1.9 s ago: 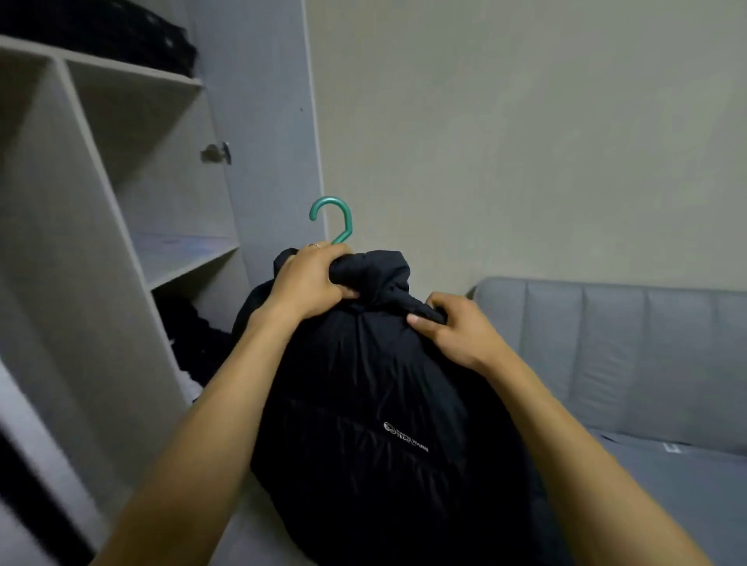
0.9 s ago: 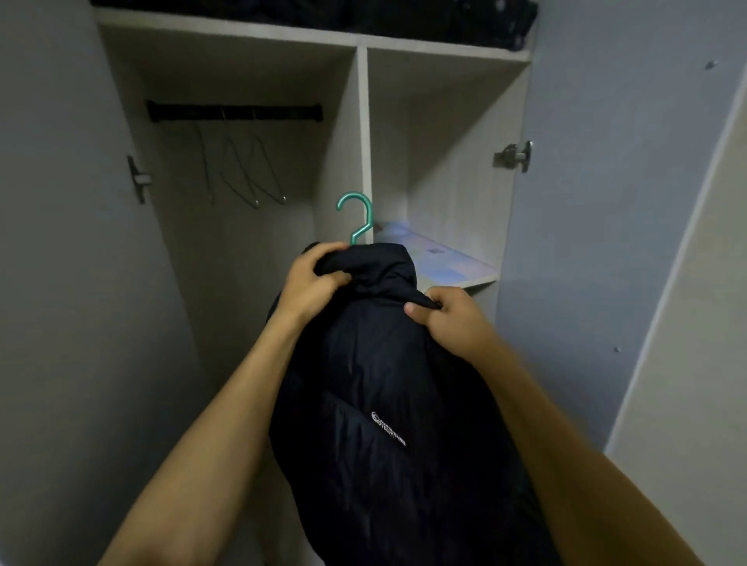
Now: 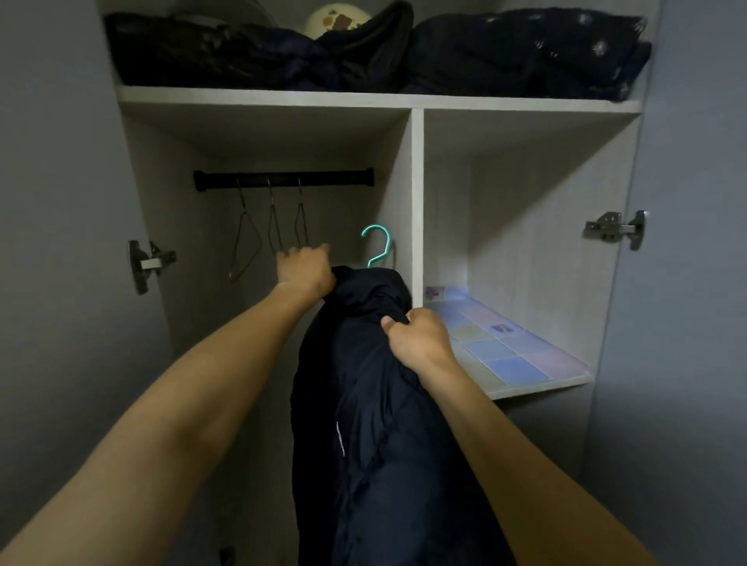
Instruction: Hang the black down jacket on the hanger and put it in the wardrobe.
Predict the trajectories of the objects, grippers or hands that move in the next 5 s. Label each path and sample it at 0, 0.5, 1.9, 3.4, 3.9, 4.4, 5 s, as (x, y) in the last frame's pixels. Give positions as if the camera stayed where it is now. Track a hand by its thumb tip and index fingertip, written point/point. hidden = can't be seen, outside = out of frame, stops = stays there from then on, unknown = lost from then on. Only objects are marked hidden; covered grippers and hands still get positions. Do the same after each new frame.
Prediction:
black down jacket: (379, 426) (350, 358) (352, 325) (351, 366) (340, 333) (351, 360) (369, 400)
green plastic hanger: (381, 251) (347, 184) (346, 185) (351, 190) (351, 190) hidden hidden
silver wire hanger: (302, 231) (297, 225) (298, 206) (302, 244) (302, 244) (302, 244) hidden
left hand: (330, 273)/(320, 253) (303, 267)/(288, 254) (311, 238)/(304, 220) (383, 305)/(352, 264) (388, 410)/(353, 348) (369, 440)/(369, 418) outside
right hand: (388, 315)/(396, 334) (350, 243)/(354, 258) (355, 231)/(362, 243) (350, 352)/(389, 325) (388, 462)/(393, 427) (426, 484)/(425, 481) outside

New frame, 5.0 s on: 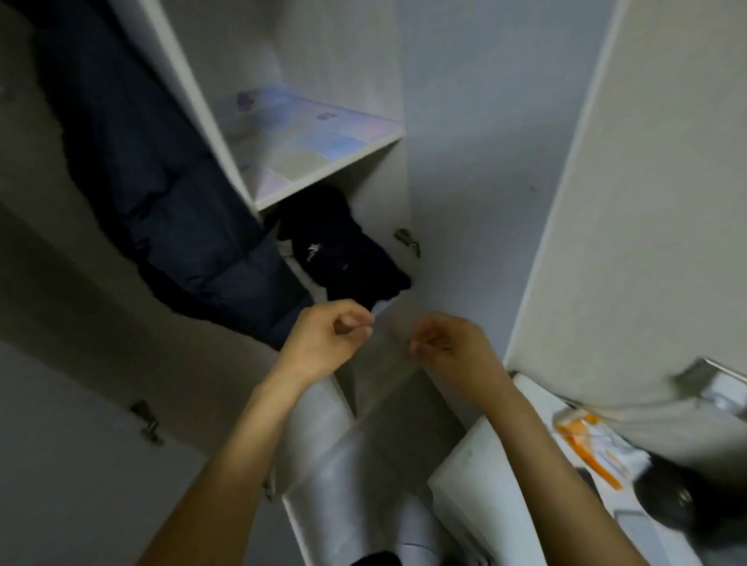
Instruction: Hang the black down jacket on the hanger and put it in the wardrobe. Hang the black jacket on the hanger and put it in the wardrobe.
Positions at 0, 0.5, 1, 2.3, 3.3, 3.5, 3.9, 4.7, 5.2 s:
left hand: (368, 331)/(375, 325) outside unknown
right hand: (415, 345)/(410, 339) outside unknown

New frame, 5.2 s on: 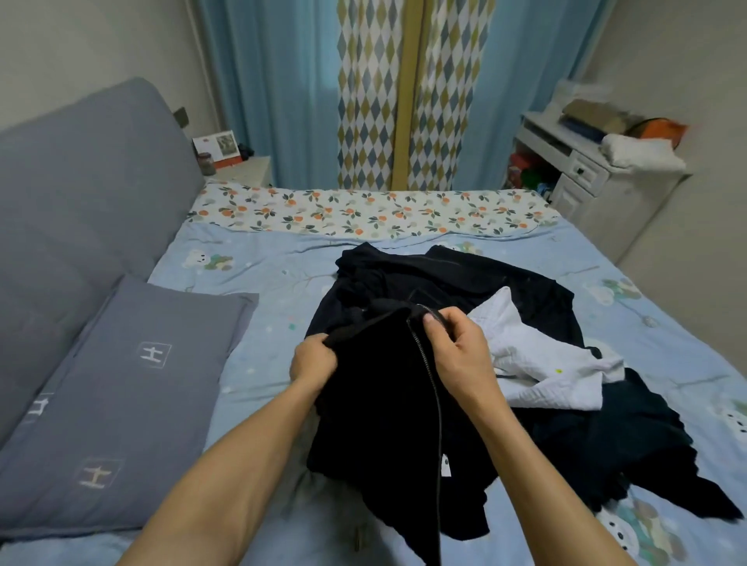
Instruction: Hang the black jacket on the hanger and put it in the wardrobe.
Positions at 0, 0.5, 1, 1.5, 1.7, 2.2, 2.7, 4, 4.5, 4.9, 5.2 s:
black jacket with silver zippers: (385, 420) (390, 406) (388, 389) (357, 379) (375, 411) (406, 521) outside (328, 484) (296, 485) (306, 478) (303, 451)
left hand: (319, 349)/(331, 340) (339, 253)/(355, 261) (328, 279)/(347, 256) (305, 293)/(318, 242) (279, 303)/(312, 255) (280, 264)/(291, 195) (273, 407)/(272, 391) (230, 515)/(234, 516) (216, 432)/(217, 418) (240, 421)/(238, 421) (240, 388)/(239, 386)
right hand: (425, 315)/(430, 334) (432, 329)/(433, 344) (484, 294)/(471, 273) (463, 330)/(456, 299) (519, 307)/(509, 302) (694, 251)/(690, 277) (409, 393)/(435, 420) (300, 484)/(297, 485) (286, 431)/(285, 434) (278, 426)/(292, 422) (289, 391)/(294, 394)

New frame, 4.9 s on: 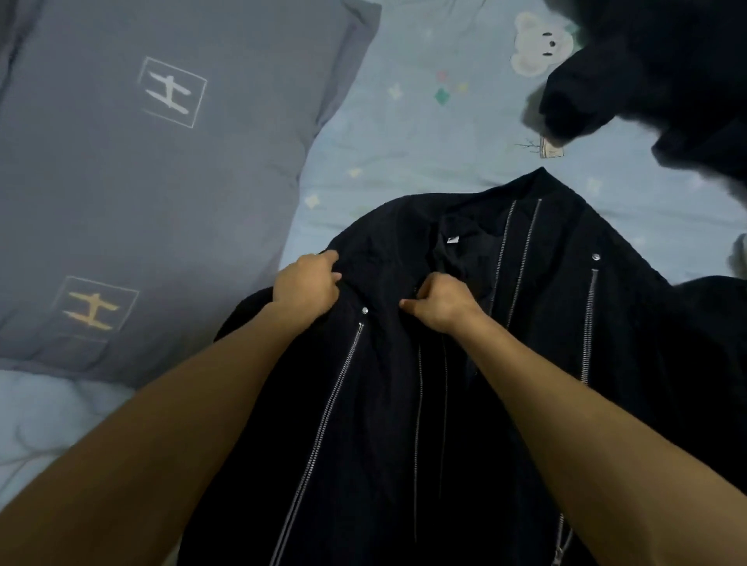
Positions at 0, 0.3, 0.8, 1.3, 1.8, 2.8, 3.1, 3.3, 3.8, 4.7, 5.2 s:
black jacket with silver zippers: (438, 403) (440, 361) (464, 339) (484, 323) (498, 390) (467, 385) (469, 390) (504, 413) (663, 464) hidden hidden
left hand: (332, 270)/(327, 268) (335, 211)/(333, 208) (457, 196)/(431, 155) (513, 208)/(508, 189) (552, 348)/(534, 355) (427, 538)/(427, 549) outside/(426, 521) (544, 527)/(510, 454) outside unknown
right hand: (397, 300)/(418, 293) (426, 241)/(438, 252) (545, 225)/(584, 208) (599, 235)/(623, 221) (683, 422)/(706, 386) (580, 541)/(575, 480) (681, 565)/(672, 509) outside outside unknown

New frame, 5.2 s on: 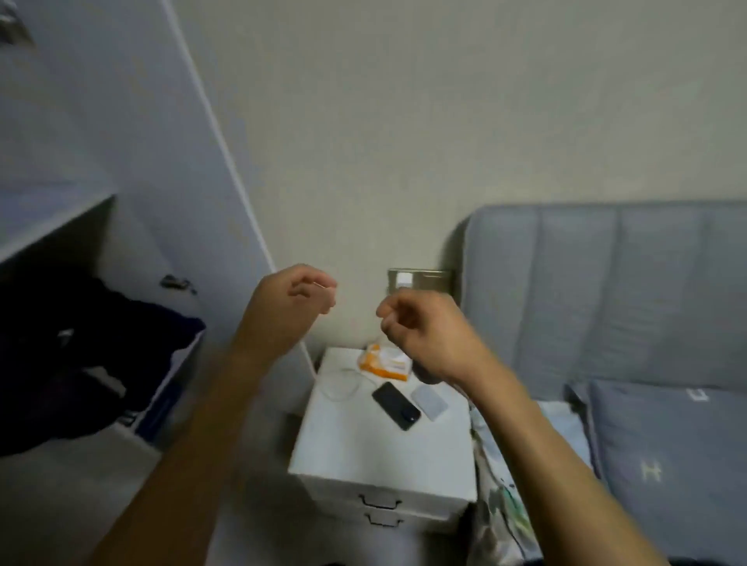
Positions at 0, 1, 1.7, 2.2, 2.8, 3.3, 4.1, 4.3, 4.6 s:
left hand: (324, 293)/(335, 289) outside outside outside outside outside outside outside (64, 167)/(121, 217)
right hand: (393, 322)/(381, 320) outside outside outside outside outside outside outside (121, 202)/(114, 184)

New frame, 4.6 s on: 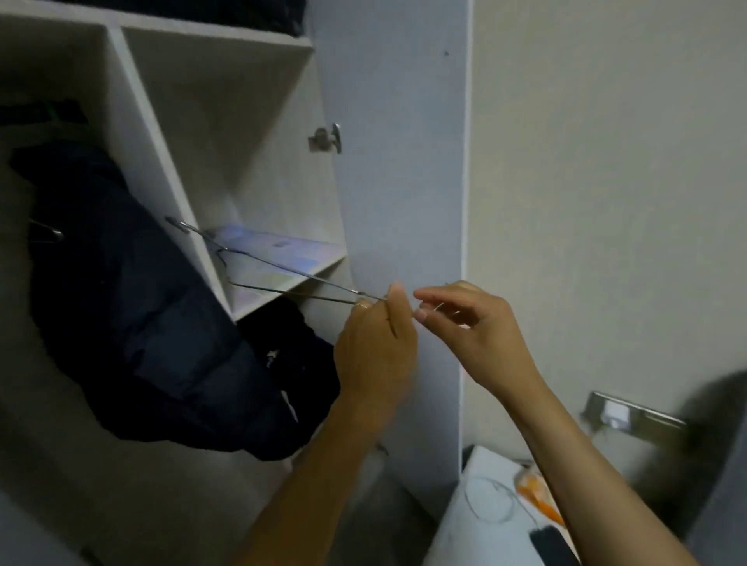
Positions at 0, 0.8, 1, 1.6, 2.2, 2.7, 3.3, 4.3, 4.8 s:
silver wire hanger: (280, 274) outside outside hidden hidden hidden hidden hidden hidden
left hand: (391, 281)/(408, 322) outside outside unknown
right hand: (417, 313)/(414, 294) outside outside unknown

